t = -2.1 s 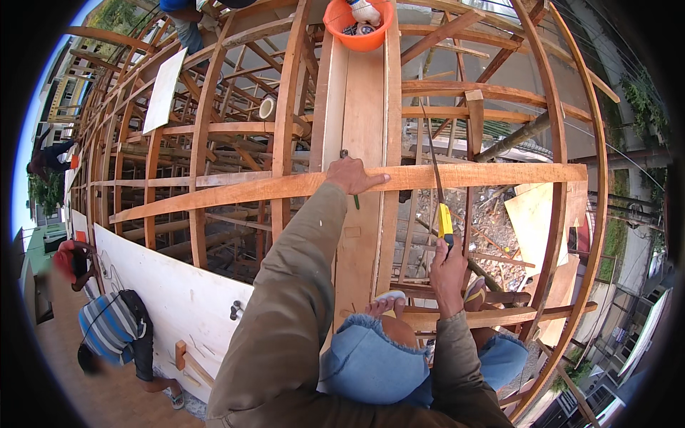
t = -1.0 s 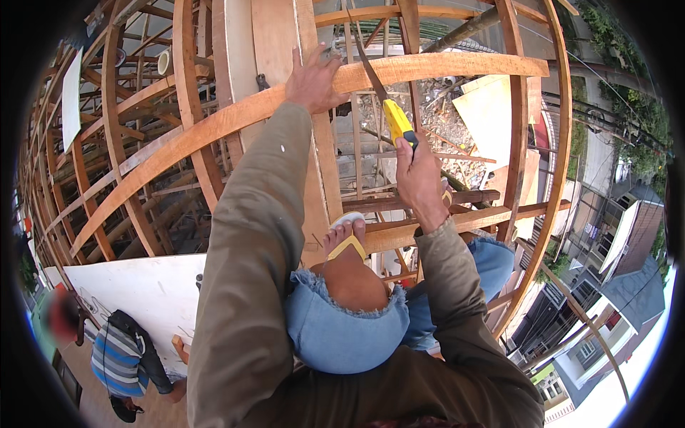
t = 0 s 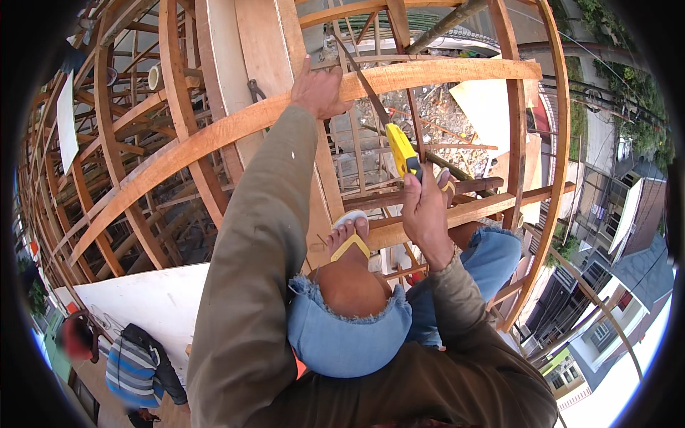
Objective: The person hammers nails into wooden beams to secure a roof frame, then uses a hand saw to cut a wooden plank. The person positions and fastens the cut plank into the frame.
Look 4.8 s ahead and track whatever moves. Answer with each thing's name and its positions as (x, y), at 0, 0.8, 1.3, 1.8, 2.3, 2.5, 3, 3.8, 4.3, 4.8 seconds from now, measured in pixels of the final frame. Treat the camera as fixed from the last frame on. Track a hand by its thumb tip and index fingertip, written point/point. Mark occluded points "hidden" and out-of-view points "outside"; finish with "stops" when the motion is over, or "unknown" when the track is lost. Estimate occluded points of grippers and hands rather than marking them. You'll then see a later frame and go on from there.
hand saw with yellow and black handle: (386, 121) (373, 96) (405, 172) (395, 148) (377, 71) (400, 174) (393, 166) (403, 179) (388, 121) (377, 70)
right hand: (409, 179)/(413, 172) (399, 153)/(403, 149) (416, 208)/(417, 199) (410, 185)/(412, 179) (392, 134)/(396, 133) (410, 205)/(410, 201) (404, 200)/(404, 194) (412, 221)/(412, 210) (401, 164)/(404, 163) (391, 130)/(395, 132)

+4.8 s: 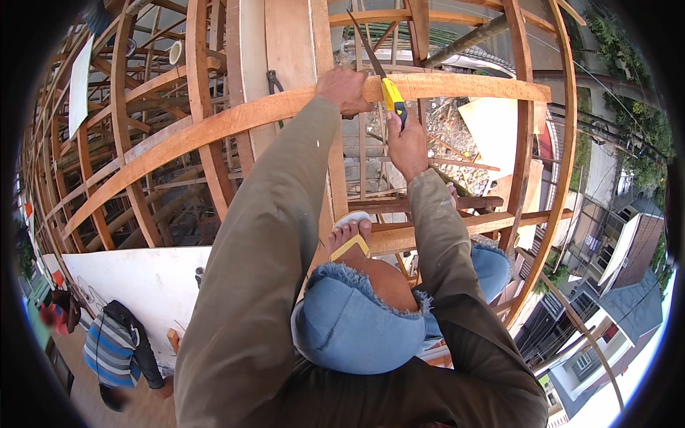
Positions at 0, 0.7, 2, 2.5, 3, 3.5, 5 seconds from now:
hand saw with yellow and black handle: (383, 77) (389, 137) (402, 153) (416, 185) (397, 116) (387, 92) (394, 114)
long wooden plank: (280, 106) (277, 140) (278, 128) (285, 127) (298, 116) (297, 118) (303, 128)
left hand: (363, 108)/(352, 86) (366, 142)/(355, 117) (363, 120)/(347, 99) (365, 120)/(347, 99) (374, 114)/(356, 91) (376, 123)/(360, 98) (382, 135)/(363, 108)
right hand: (394, 136)/(398, 138) (399, 179)/(404, 174) (415, 202)/(420, 194) (423, 223)/(425, 212) (409, 154)/(415, 150) (403, 143)/(409, 132) (404, 161)/(411, 153)

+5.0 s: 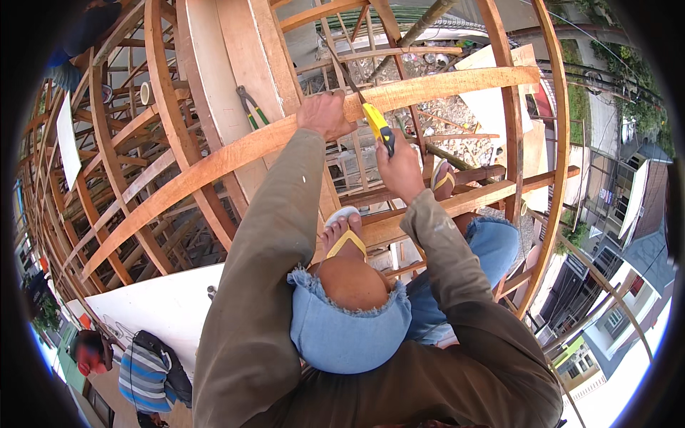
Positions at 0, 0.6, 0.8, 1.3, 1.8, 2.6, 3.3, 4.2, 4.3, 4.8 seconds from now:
hand saw with yellow and black handle: (363, 102) (386, 169) (364, 99) (360, 102) (392, 178) (396, 185) (378, 150) (400, 185) (378, 134) (375, 124)
long wooden plank: (278, 133) (268, 141) (283, 132) (269, 134) (268, 143) (268, 147) (266, 147) (263, 160) (273, 157) (277, 152)
left hand: (357, 125)/(334, 101) (348, 133)/(326, 111) (355, 129)/(333, 107) (347, 124)/(330, 104) (347, 134)/(329, 114) (348, 133)/(330, 111) (350, 136)/(335, 114) (352, 142)/(339, 125) (360, 141)/(345, 122) (360, 146)/(342, 123)
right hand: (381, 148)/(387, 139) (400, 215)/(405, 203) (377, 157)/(386, 148) (381, 167)/(389, 158) (398, 205)/(402, 193) (403, 221)/(409, 211) (392, 205)/(397, 194) (398, 204)/(403, 192) (398, 190)/(403, 181) (389, 177)/(395, 167)

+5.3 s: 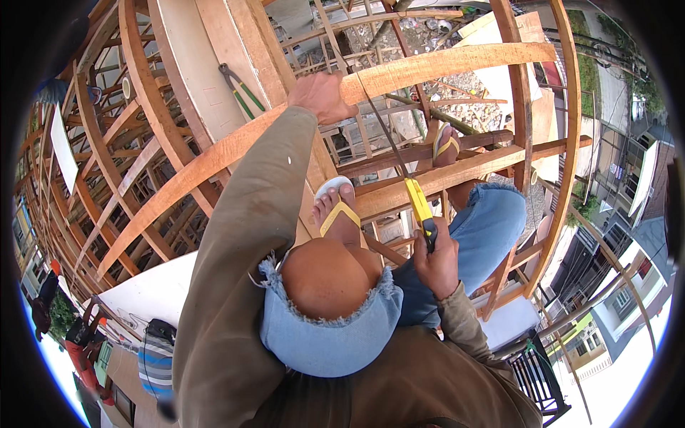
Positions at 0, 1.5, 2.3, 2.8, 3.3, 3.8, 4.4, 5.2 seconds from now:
hand saw with yellow and black handle: (404, 171) (384, 144) (387, 149) (374, 118) (379, 134) (401, 183) (390, 145) (409, 141)
long wooden plank: (262, 126) (375, 87) (372, 82) (381, 84) (380, 100) (392, 89) (236, 157) (236, 157)
short cut wooden plank: hidden hidden hidden hidden hidden hidden (468, 69) (501, 57)
left hand: (355, 111)/(335, 87) (440, 83)/(432, 52) (448, 82)/(439, 54) (446, 87)/(442, 56) (446, 90)/(441, 60) (456, 88)/(453, 62) (444, 73)/(451, 53) (463, 77)/(463, 40)
right hand: (411, 214)/(417, 201) (392, 187)/(400, 170) (394, 189)/(401, 174) (378, 159)/(386, 145) (390, 190)/(398, 175) (408, 228)/(417, 210) (395, 182)/(402, 168) (416, 177)/(421, 170)

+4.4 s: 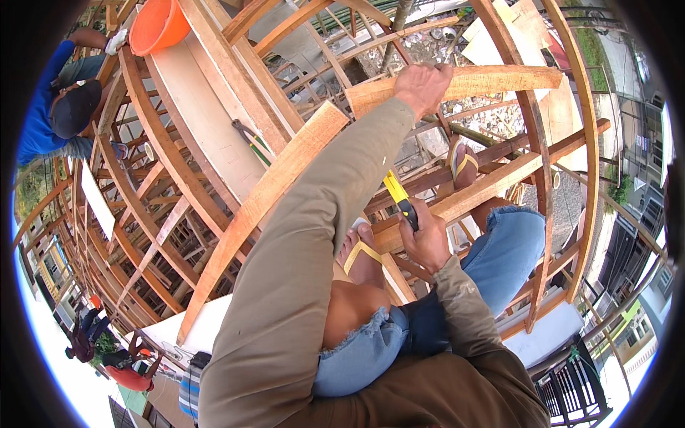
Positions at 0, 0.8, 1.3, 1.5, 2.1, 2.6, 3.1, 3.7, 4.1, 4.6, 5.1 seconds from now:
hand saw with yellow and black handle: (393, 184) (412, 175) (403, 148) (408, 145) (395, 151) (365, 131) (411, 143) (434, 78) (404, 91) (263, 265) (235, 324)
long wooden plank: (260, 199) (260, 199) (260, 199) (260, 199) (259, 213) (251, 215) (255, 217) (237, 266) stops
short cut wooden plank: (460, 82) (482, 65) (244, 48) (214, 86) (205, 135) stops
left hand: (434, 96)/(436, 73) (445, 101)/(436, 61) (216, 167)/(193, 144) (207, 191)/(184, 173) (345, 138)/(313, 115) (343, 138)/(320, 120) (345, 142)/(324, 127) (337, 191)/(316, 164) (304, 227)/(282, 200) (266, 260)/(276, 246) (242, 316)/(247, 311)
right hand: (403, 219)/(407, 204) (424, 210)/(428, 202) (434, 197)/(436, 189) (439, 196)/(441, 188) (429, 204)/(436, 188) (403, 171)/(414, 163) (432, 179)/(440, 174) (471, 131)/(473, 125) (444, 149)/(446, 138) (331, 260)/(297, 252) (321, 236)/(295, 228)

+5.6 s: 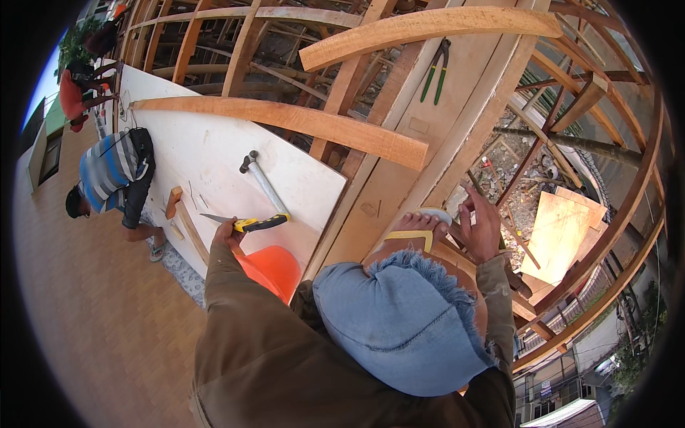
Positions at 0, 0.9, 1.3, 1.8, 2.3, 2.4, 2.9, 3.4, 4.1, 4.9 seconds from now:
hand saw with yellow and black handle: (241, 224) hidden hidden (260, 228) stops
short cut wooden plank: (428, 24) (465, 13) (572, 109) (494, 179) (514, 160) (517, 160) (523, 156) (523, 160) (525, 164) (519, 159)
left hand: (234, 212)/(241, 215) (440, 31)/(444, 0) (512, 94)/(528, 75) (513, 229)/(546, 194) (288, 196)/(273, 196) (293, 197)/(281, 201) (232, 250)/(233, 255) (285, 261)/(288, 265) (273, 269)/(278, 268) (266, 272)/(262, 266)
right hand: (465, 208)/(469, 187) (487, 249)/(501, 234) (510, 263)/(520, 255) (552, 229)/(537, 213) (566, 218)/(551, 211) (569, 215)/(555, 208) (576, 199)/(562, 193) (584, 208)/(571, 200) (578, 204)/(563, 197) (572, 205)/(556, 197)

